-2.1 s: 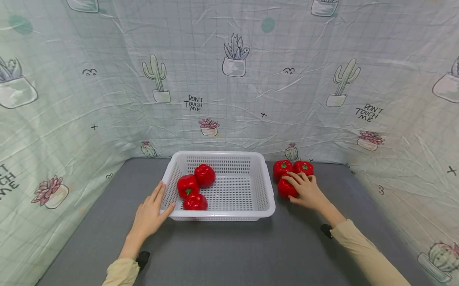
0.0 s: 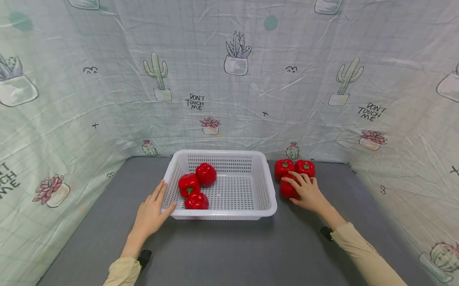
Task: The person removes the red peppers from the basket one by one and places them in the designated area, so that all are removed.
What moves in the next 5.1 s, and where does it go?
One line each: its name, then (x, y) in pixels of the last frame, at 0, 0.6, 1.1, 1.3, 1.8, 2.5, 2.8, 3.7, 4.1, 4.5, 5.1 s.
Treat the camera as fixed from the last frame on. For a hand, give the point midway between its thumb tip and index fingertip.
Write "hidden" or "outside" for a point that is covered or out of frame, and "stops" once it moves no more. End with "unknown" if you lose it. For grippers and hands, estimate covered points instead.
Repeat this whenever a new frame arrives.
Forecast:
right hand: (286, 190) (279, 190) (271, 186) (267, 182) (248, 167) (212, 161) (204, 164) (204, 174) (204, 176) stops

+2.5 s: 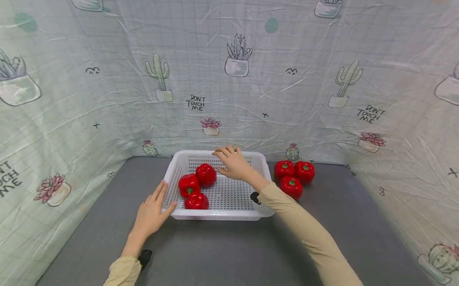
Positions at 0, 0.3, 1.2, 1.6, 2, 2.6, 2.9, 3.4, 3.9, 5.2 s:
red bell pepper: (206, 175) (206, 175) (206, 175) (205, 175) (206, 175) (209, 177) (212, 179) (216, 180) (220, 172) (245, 178)
right hand: (213, 161) (205, 165) (205, 174) (205, 177) (206, 175) (207, 178) (210, 180) (213, 182) (219, 176) (243, 182)

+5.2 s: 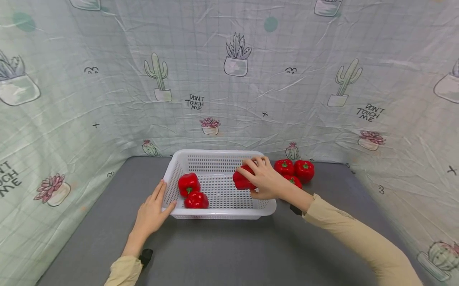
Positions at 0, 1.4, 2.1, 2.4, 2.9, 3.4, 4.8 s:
red bell pepper: (245, 178) (294, 186) (312, 184) (315, 184) (315, 184) (314, 186) (311, 188)
right hand: (243, 182) (289, 188) (307, 184) (311, 183) (310, 184) (308, 186) (306, 191)

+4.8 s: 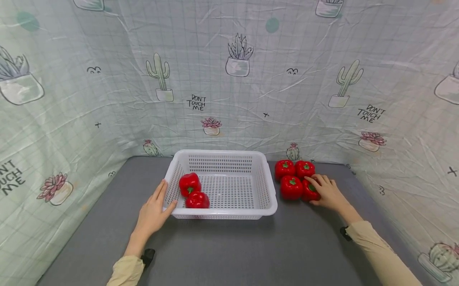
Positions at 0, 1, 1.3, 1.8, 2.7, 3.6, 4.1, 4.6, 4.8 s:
red bell pepper: (190, 184) (190, 184) (190, 184) (190, 184) (190, 184) (189, 185) (192, 184) (203, 184) (205, 184)
right hand: (307, 191) (294, 183) (278, 182) (256, 175) (204, 176) (191, 189) (193, 190) (201, 184) (204, 183)

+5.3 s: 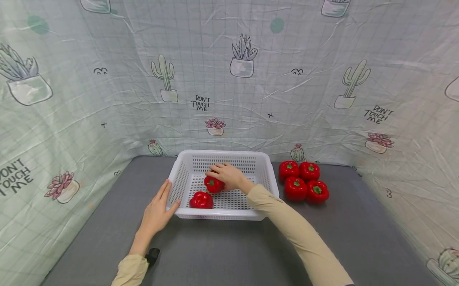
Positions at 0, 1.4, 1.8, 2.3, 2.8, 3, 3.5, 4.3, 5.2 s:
red bell pepper: (214, 182) (235, 172) (248, 172) (262, 178) (275, 185) (281, 189) (298, 199) (301, 205) (297, 209)
right hand: (212, 183) (231, 176) (242, 177) (255, 182) (268, 188) (275, 193) (291, 201) (296, 208) (292, 212)

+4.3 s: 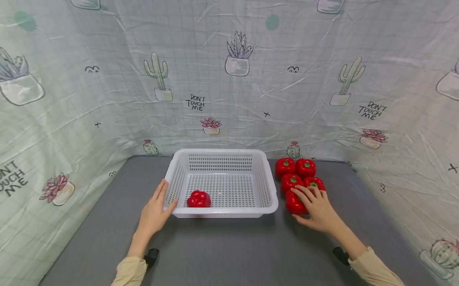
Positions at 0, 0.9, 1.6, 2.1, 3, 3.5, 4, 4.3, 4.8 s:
red bell pepper: (298, 201) (293, 206) (292, 208) (292, 207) (291, 207) stops
right hand: (293, 205) (289, 209) (291, 210) (293, 210) (291, 211) (287, 206) (268, 192) (251, 189) (226, 180)

